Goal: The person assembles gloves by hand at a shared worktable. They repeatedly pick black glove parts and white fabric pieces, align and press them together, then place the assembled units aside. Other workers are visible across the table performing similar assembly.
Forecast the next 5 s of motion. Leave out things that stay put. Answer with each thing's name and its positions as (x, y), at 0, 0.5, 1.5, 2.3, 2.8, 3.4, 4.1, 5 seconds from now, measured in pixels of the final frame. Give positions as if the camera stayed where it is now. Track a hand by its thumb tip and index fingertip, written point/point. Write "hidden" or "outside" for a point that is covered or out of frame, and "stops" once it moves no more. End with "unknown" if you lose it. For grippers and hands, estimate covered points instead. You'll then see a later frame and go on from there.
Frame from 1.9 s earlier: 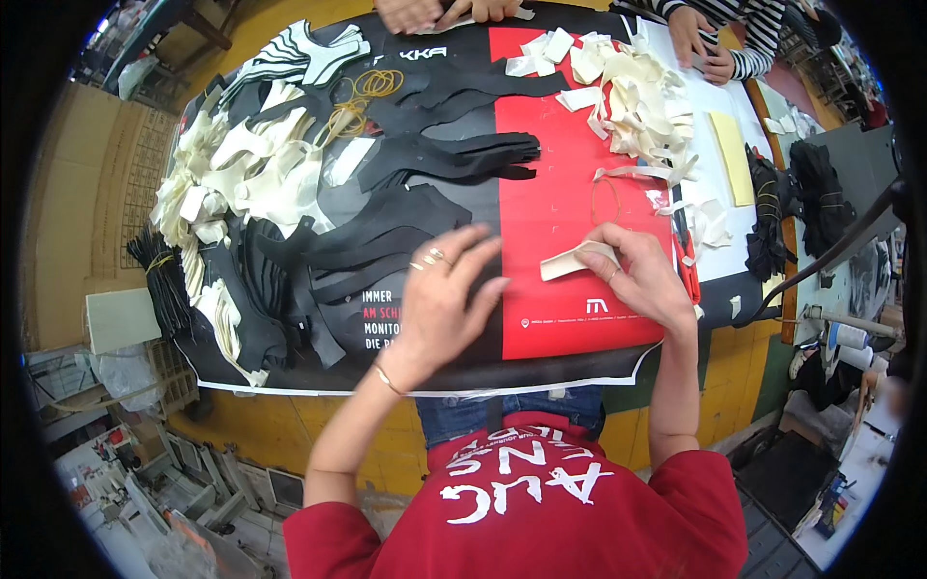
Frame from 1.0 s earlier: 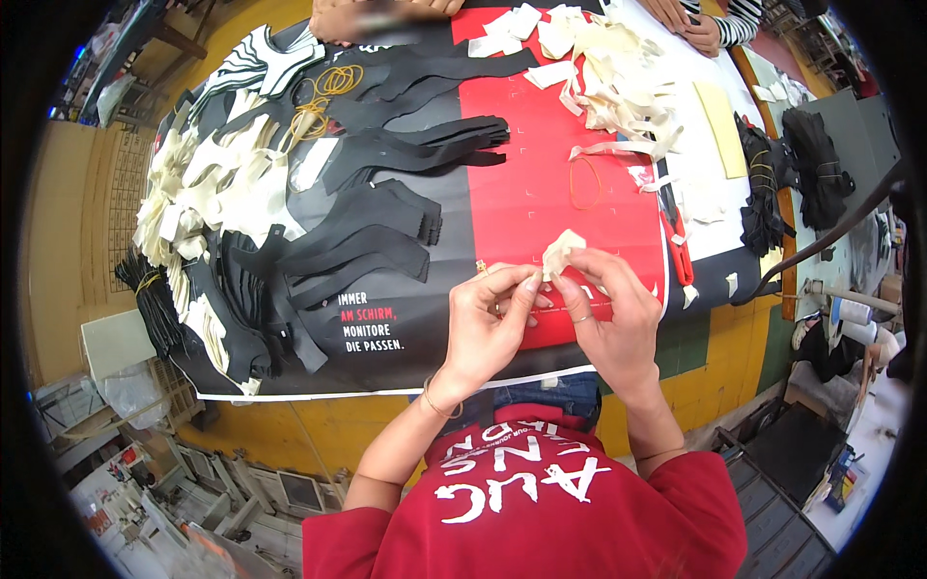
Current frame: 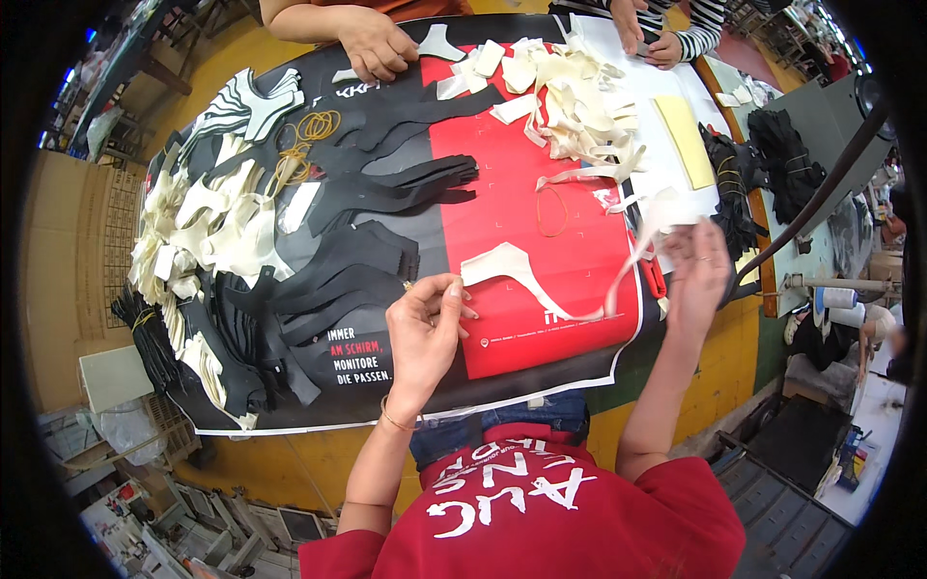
white curved fabric piece: (507, 262) (523, 267) (516, 281) (515, 293) (518, 294) (697, 324) (648, 363) (519, 265)
cream backing paper strip: hidden hidden hidden hidden hidden (486, 226) (695, 213) hidden
left hand: (460, 285)/(466, 282) (479, 302)/(487, 295) (499, 316)/(506, 305) (498, 321)/(501, 313) (506, 329)/(505, 305) (437, 225)/(450, 235) (686, 216)/(692, 189) (404, 231)/(390, 216)
right hand: (703, 222)/(688, 216) (565, 269)/(573, 248) (524, 314)/(520, 302) (534, 309)/(522, 307) (518, 328)/(514, 318) (734, 352)/(718, 340) (686, 381)/(681, 369) (527, 279)/(523, 274)

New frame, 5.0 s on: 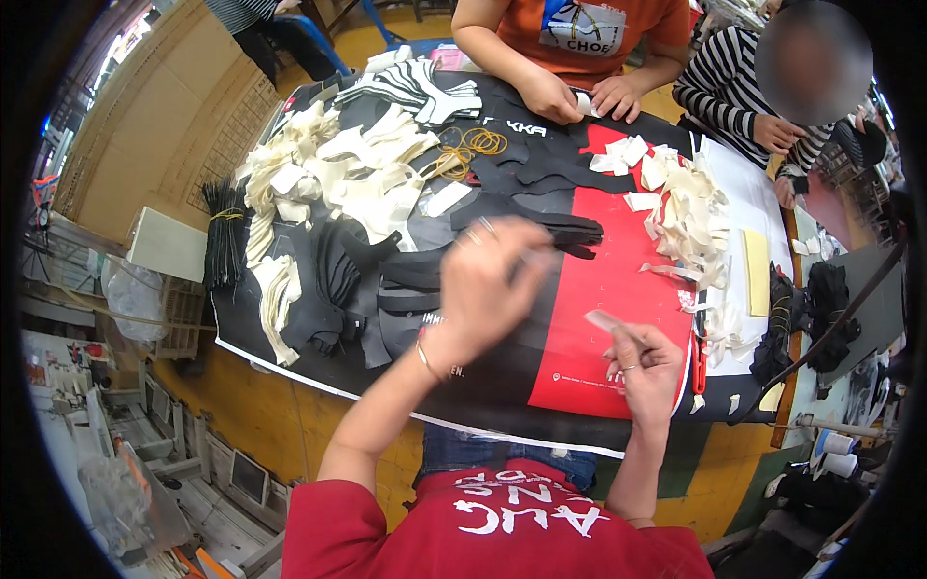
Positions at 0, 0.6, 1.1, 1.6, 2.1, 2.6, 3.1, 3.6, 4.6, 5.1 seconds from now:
white curved fabric piece: (608, 324) (627, 337) (696, 410) (574, 342) (571, 341) (572, 340) (577, 334) (576, 332) (575, 341) (558, 339)
black curved glove part: hidden (506, 218) (640, 331) (573, 324) (572, 325) (574, 324) (577, 325) (577, 322) (578, 337) (561, 333)
left hand: (540, 259)/(534, 242) (474, 215)/(466, 206) (610, 340)/(607, 334) (526, 372)/(534, 350) (537, 379)/(542, 354) (531, 379)/(547, 349) (525, 382)/(541, 355) (542, 384)/(555, 344) (577, 411)/(589, 350) (584, 427)/(607, 365)
right hand: (612, 336)/(607, 333) (633, 344)/(629, 340) (709, 390)/(713, 381) (582, 328)/(585, 328) (579, 326)/(586, 329) (577, 329)/(584, 327) (591, 328)/(609, 301) (585, 329)/(607, 307) (620, 359)/(631, 365) (627, 366)/(650, 351)

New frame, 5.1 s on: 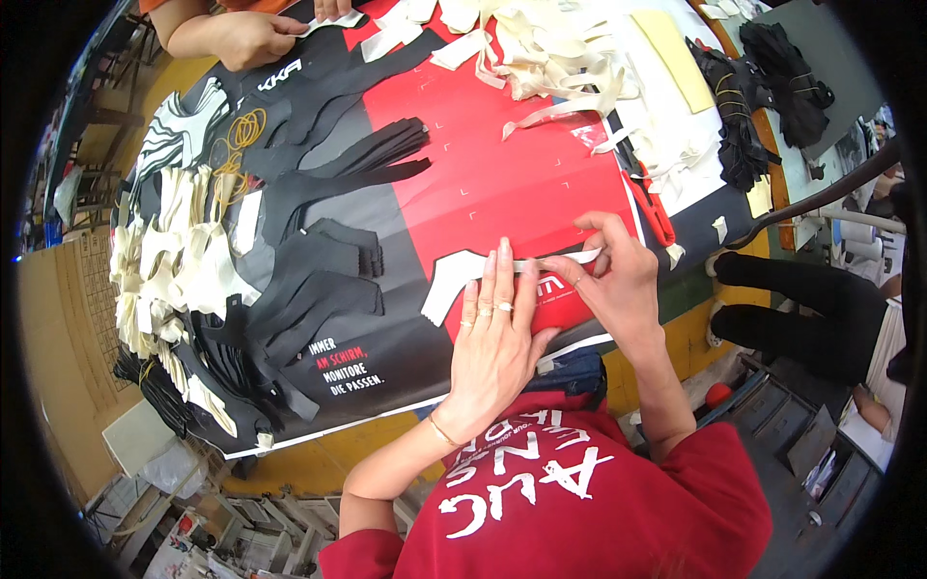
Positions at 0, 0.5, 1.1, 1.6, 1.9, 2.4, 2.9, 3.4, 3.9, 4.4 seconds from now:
white curved fabric piece: (461, 269) (456, 271) (475, 265) (513, 336) (340, 336) (197, 327) stops
white curved fabric piece: hidden hidden hidden hidden (675, 172) (673, 154) (685, 138) (648, 105) (637, 110) (649, 109)
black curved glove part: (459, 262) (455, 264) (469, 260) (513, 340) (339, 343) (201, 327) stops
left hand: (552, 340)/(536, 265) (560, 340)/(541, 262) (567, 328)/(548, 258) (491, 355)/(493, 316) (285, 363)/(286, 343) (326, 320)/(309, 296) (540, 294)/(542, 264) (526, 308)/(525, 280) (513, 320)/(514, 296) (491, 285)/(490, 250)
right hand: (561, 253)/(581, 222) (585, 237)/(604, 214) (618, 228)/(616, 218) (651, 218)/(657, 203) (683, 177)/(697, 156) (674, 130)/(688, 136) (694, 107)/(692, 106) (637, 78)/(666, 59) (643, 93)/(651, 97) (660, 81)/(670, 105)

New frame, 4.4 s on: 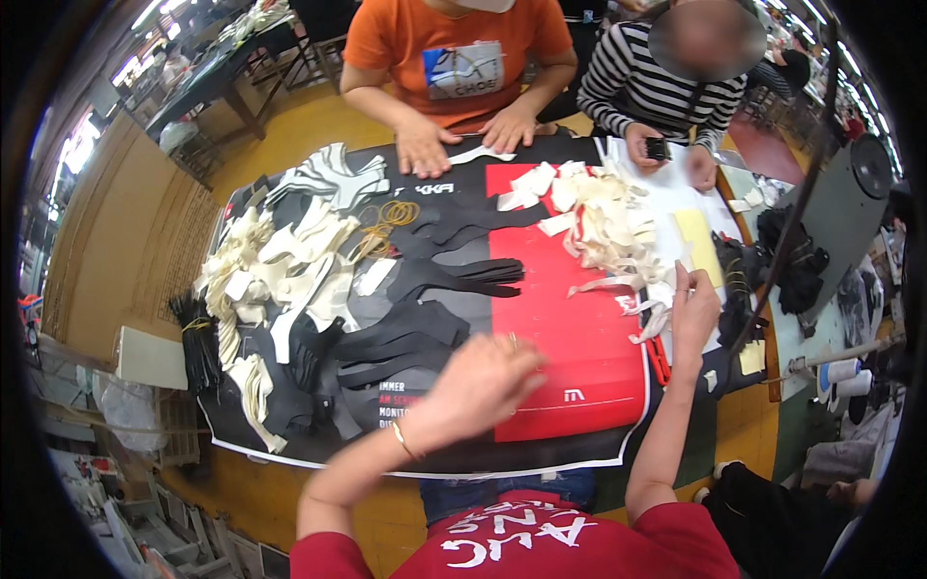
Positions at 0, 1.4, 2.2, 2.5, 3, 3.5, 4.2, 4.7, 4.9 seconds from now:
white curved fabric piece: (671, 287) (694, 274) (578, 330) (538, 362) (567, 396) (548, 418) (570, 387) stops
left hand: (538, 377)/(544, 354) (390, 276)/(368, 234) (260, 353)/(248, 344) (486, 383)/(503, 377) (512, 419)/(522, 401) (509, 424)/(520, 417) (525, 417)/(536, 403) stops
right hand: (681, 265)/(687, 284) (701, 283)/(690, 289) (589, 342)/(603, 336) (543, 371)/(554, 359) (548, 409)/(563, 362) (560, 418)/(555, 407) (544, 421)/(543, 413) stops

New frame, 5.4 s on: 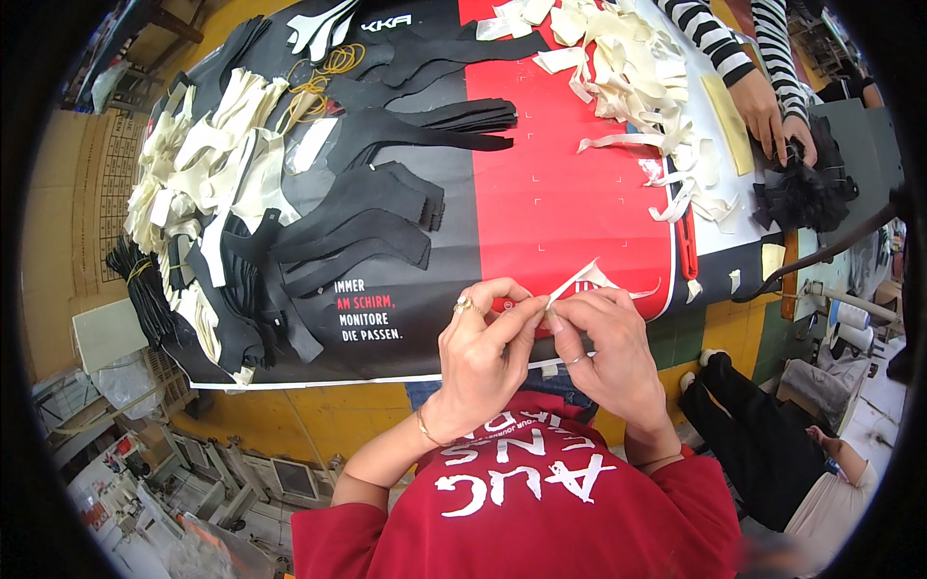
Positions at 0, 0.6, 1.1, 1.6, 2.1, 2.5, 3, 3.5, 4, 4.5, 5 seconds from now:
white curved fabric piece: (585, 275) (522, 264) (421, 256) (469, 314) (447, 343) (558, 292) (586, 260) (651, 301) (554, 315) (514, 275) (506, 276)
cream backing paper strip: hidden (603, 272) (656, 180) (636, 162) stops
black curved glove part: hidden hidden hidden hidden hidden (355, 140) (396, 128) (490, 285) (510, 250) (499, 253) (493, 252)
left hand: (532, 315)/(542, 294) (470, 275)/(483, 274) (378, 285)/(396, 281) (427, 350)/(444, 348) (396, 393)/(408, 386) (507, 289)/(508, 274) (390, 139)/(380, 101) (489, 277)/(489, 260) (483, 307)/(476, 275) (487, 338)/(486, 307) (486, 339)/(482, 308)
right hand: (554, 323)/(552, 313) (651, 299)/(628, 308) (761, 216)/(758, 208) (612, 210)/(613, 165) (592, 231)/(610, 175) (567, 300)/(558, 285) (595, 268)/(585, 269) (660, 304)/(659, 289) (566, 309)/(561, 297) (513, 267)/(517, 256) (503, 262)/(510, 252)

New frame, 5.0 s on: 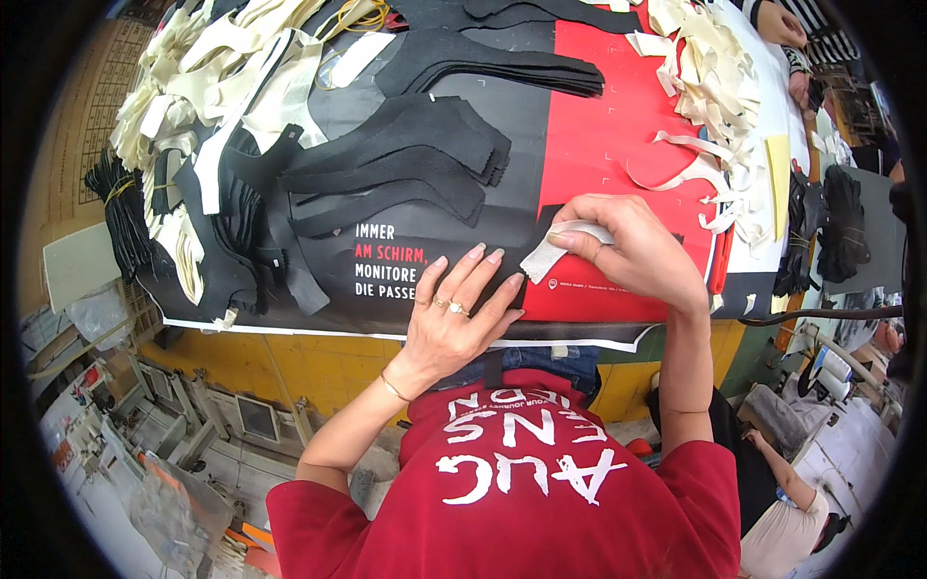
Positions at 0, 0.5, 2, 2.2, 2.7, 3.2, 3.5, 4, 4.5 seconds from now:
white curved fabric piece: (553, 250) (551, 245) (551, 230) (549, 229) (550, 227) (573, 221) (574, 233) (557, 226) (544, 227)
black curved glove part: (547, 223) (545, 219) (555, 215) (554, 214) (557, 214) (590, 216) (596, 229) (584, 221) (574, 222)
left hand: (507, 311)/(514, 278) (512, 307)/(511, 263) (512, 307)/(512, 257) (511, 307)/(511, 256) (503, 309)/(506, 256) (561, 304)/(565, 208) (560, 311)/(563, 211) unknown
right hand: (557, 236)/(560, 226) (559, 230)/(566, 226) (577, 221)/(596, 195) (576, 220)/(597, 193) (576, 213)/(597, 194) (579, 221)/(604, 207) (625, 252)/(644, 264) (621, 246)/(639, 257) (630, 249)/(651, 258)

